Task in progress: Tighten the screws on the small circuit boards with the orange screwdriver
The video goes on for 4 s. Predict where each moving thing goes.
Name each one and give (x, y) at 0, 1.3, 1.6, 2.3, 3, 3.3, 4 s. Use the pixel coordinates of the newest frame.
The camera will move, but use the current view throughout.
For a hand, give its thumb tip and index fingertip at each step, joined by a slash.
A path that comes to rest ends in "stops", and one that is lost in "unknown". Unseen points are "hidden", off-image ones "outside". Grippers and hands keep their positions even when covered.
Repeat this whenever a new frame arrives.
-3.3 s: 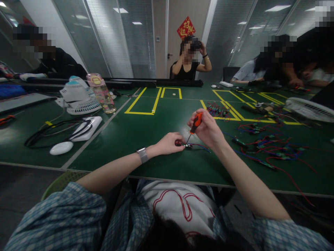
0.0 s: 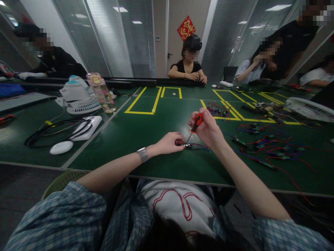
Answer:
right hand: (202, 113)/(201, 114) (200, 114)/(198, 113) (201, 112)/(197, 113) (200, 115)/(198, 114) (200, 114)/(196, 108) (201, 113)/(198, 112) (197, 116)/(195, 109)

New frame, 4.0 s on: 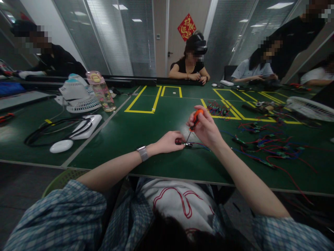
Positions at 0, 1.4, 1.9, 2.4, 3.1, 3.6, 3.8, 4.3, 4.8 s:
right hand: (198, 114)/(196, 108) (201, 111)/(197, 110) stops

